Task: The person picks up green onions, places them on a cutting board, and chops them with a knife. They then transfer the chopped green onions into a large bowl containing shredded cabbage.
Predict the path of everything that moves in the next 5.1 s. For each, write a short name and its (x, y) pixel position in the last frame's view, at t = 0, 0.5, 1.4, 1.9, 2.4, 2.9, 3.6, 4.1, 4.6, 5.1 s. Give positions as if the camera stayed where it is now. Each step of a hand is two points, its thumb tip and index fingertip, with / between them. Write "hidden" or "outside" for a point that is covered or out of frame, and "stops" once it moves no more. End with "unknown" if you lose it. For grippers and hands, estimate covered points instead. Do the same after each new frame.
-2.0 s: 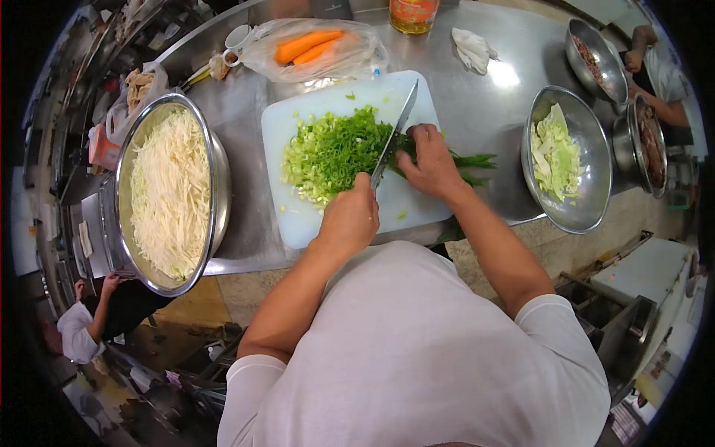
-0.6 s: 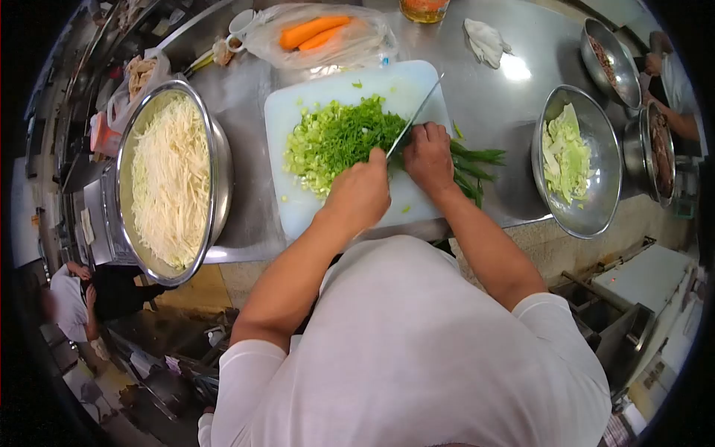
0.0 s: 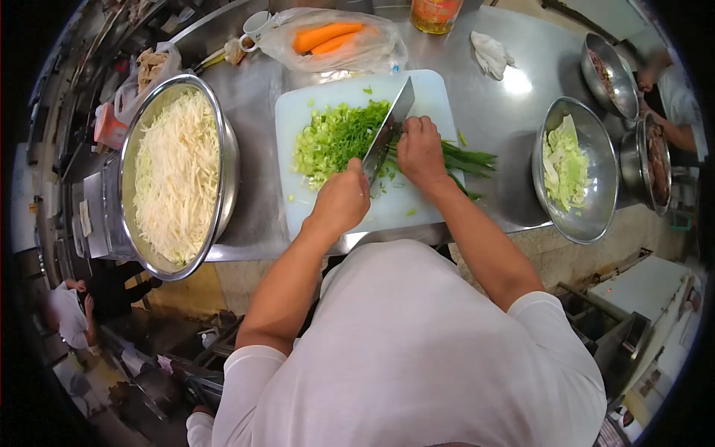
cleaver with wooden handle: (388, 131) (401, 137) (413, 126) (397, 133) (393, 131) (410, 136) (419, 125) (417, 133) (400, 131) (396, 129)
left hand: (363, 175)/(355, 174) (367, 203)/(363, 194) (385, 171)/(377, 167) (371, 175)/(362, 173) (370, 178)/(361, 176) (379, 192)/(373, 185) (386, 174)/(382, 168) (386, 182)/(380, 180) (374, 172)/(367, 171) (371, 176)/(364, 174)
right hand: (402, 136)/(405, 125) (412, 147)/(411, 134) (411, 147)/(413, 134) (416, 152)/(429, 128) (409, 157)/(418, 133) (417, 149)/(417, 138) (418, 150)/(418, 137) (416, 152)/(419, 139) (418, 146)/(420, 136) (410, 170)/(416, 137)

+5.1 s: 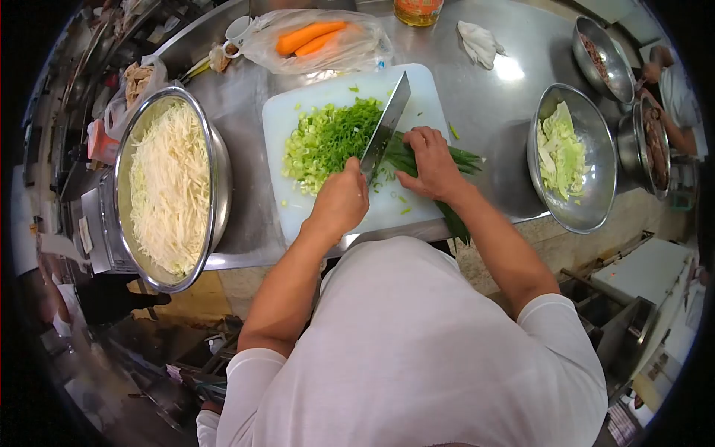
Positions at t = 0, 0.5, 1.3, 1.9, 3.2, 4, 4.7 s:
cleaver with wooden handle: (384, 127) (396, 132) (404, 123) (391, 126) (380, 131) (404, 122) (405, 127)
bunch of green onions: (438, 165) (440, 178) (439, 179) (444, 182) (428, 167) (435, 172) (434, 174)
left hand: (362, 177)/(354, 175) (363, 195)/(356, 190) (374, 175)/(369, 169) (367, 170)/(358, 168) (358, 175)/(349, 175) (371, 178)/(367, 173) (373, 186)/(370, 179)
right hand: (401, 168)/(405, 134) (409, 151)/(405, 139) (410, 150)/(407, 144) (413, 162)/(410, 146) (402, 150)/(399, 139) (406, 149)/(402, 140) (408, 151)/(410, 145)

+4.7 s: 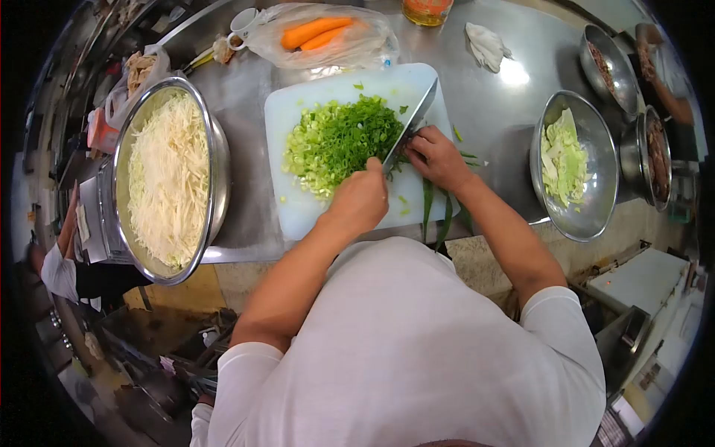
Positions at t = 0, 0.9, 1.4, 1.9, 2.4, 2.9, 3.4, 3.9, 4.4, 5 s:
cleaver with wooden handle: (409, 127) (388, 129) (420, 175) (375, 144) (398, 139) (405, 126) (406, 121) (417, 122) (411, 120) (406, 129)
bunch of green onions: (436, 175) (450, 176) (514, 107) (417, 163) (424, 179) (425, 179) (423, 174) (429, 183) stops
left hand: (374, 185)/(372, 178) (368, 181)/(359, 179) (380, 207)/(371, 202) (350, 192)/(344, 187) (363, 201)/(358, 194) (369, 178)/(366, 173) (371, 179)/(370, 173) (381, 179)/(377, 171) (383, 170)/(378, 166) (375, 182)/(368, 178)
right hand: (411, 152)/(413, 146) (430, 150)/(424, 132) (509, 73)/(519, 63) (405, 158)/(400, 142) (403, 152)/(400, 142) (404, 155)/(404, 146) (408, 159)/(409, 149) (416, 160)/(413, 151) (417, 164)/(416, 152) (415, 157)/(417, 147)

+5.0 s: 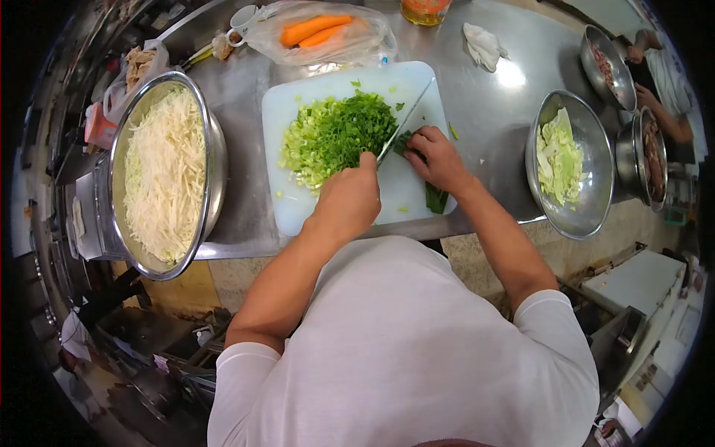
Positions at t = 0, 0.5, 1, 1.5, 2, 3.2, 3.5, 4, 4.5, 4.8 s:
cleaver with wooden handle: (402, 124) (413, 130) (421, 120) (404, 118) (399, 122) (416, 126) (419, 127) (382, 125) (384, 126) (405, 123)
bunch of green onions: (427, 175) (431, 178) (432, 178) (425, 173) (421, 176) (426, 174) (428, 176) (435, 165) (410, 149) (412, 144)
left hand: (371, 177)/(365, 173) (375, 176)/(375, 169) (380, 171)/(381, 161) (374, 157)/(367, 155) (367, 166)/(360, 164) (382, 172)/(379, 166) (391, 172)/(384, 169) (357, 169)/(350, 168) (358, 173)/(351, 171) (369, 184)/(369, 173)
right hand: (411, 154)/(414, 144) (418, 150)/(414, 142) (417, 149)/(415, 140) (419, 154)/(415, 142) (407, 149)/(405, 142) (418, 158)/(416, 146) (420, 160)/(418, 149) (427, 147)/(427, 131) (406, 146)/(405, 134) (406, 143)/(405, 135)

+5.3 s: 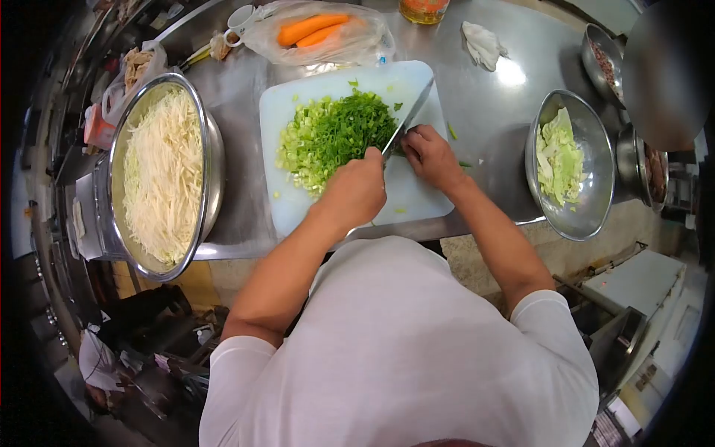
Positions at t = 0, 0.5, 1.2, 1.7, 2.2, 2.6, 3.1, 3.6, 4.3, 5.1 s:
cleaver with wooden handle: (407, 122) (413, 125) (423, 119) (421, 132) (397, 121) (407, 126) (414, 122) (421, 123) (428, 121) (420, 120)
left hand: (376, 171)/(373, 165) (378, 178)/(375, 174) (385, 166)/(382, 162) (387, 175)/(382, 172) (373, 158)/(362, 158) (373, 177)/(368, 171) (379, 167)/(375, 161) (386, 173)/(383, 165) (399, 163)/(393, 160) (390, 162)/(384, 158)
right hand: (408, 148)/(406, 140) (418, 156)/(415, 146) (416, 157)/(414, 150) (420, 158)/(419, 151) (428, 163)/(429, 153) (413, 155)/(412, 147) (416, 154)/(414, 148) (418, 158)/(414, 152) (423, 154)/(423, 151) (420, 153)/(420, 148)

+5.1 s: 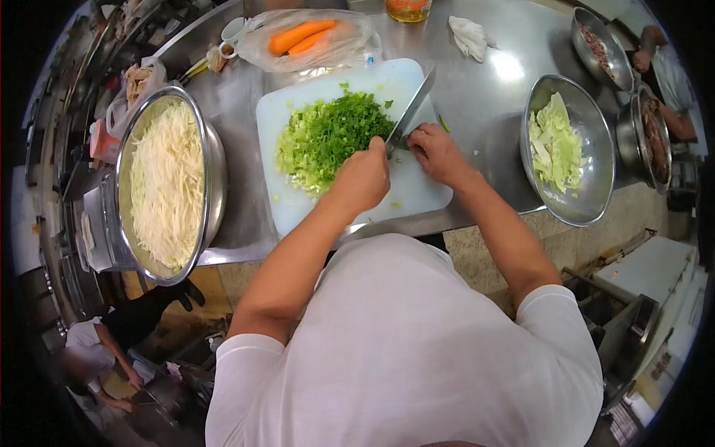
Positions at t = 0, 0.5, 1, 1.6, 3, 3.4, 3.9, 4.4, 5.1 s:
cleaver with wooden handle: (408, 114) (420, 112) (421, 110) (287, 116) (287, 177) (274, 179) (219, 188) (117, 206) (263, 127)
bunch of green onions: (408, 145) (415, 143) (416, 144) (446, 125) (535, 151) stops
chopped green onions: (332, 140) (332, 140) (332, 140) (332, 140) (308, 138) (294, 130) (225, 117) (141, 199) (136, 191)
left hand: (382, 157)/(376, 154) (394, 156)/(387, 155) (393, 152)/(387, 148) (276, 163)/(277, 165) (301, 196)/(304, 195) (294, 199)/(297, 198) (239, 195)/(242, 192) (127, 231)/(127, 234) (256, 182)/(253, 179)
right hand: (413, 148)/(412, 142) (418, 142)/(418, 142) (419, 144)/(420, 142) (446, 131)/(443, 123) (271, 169)/(274, 135) (263, 168)/(259, 145) (201, 163)/(192, 139) (119, 194)/(121, 182) (345, 229)/(318, 179)

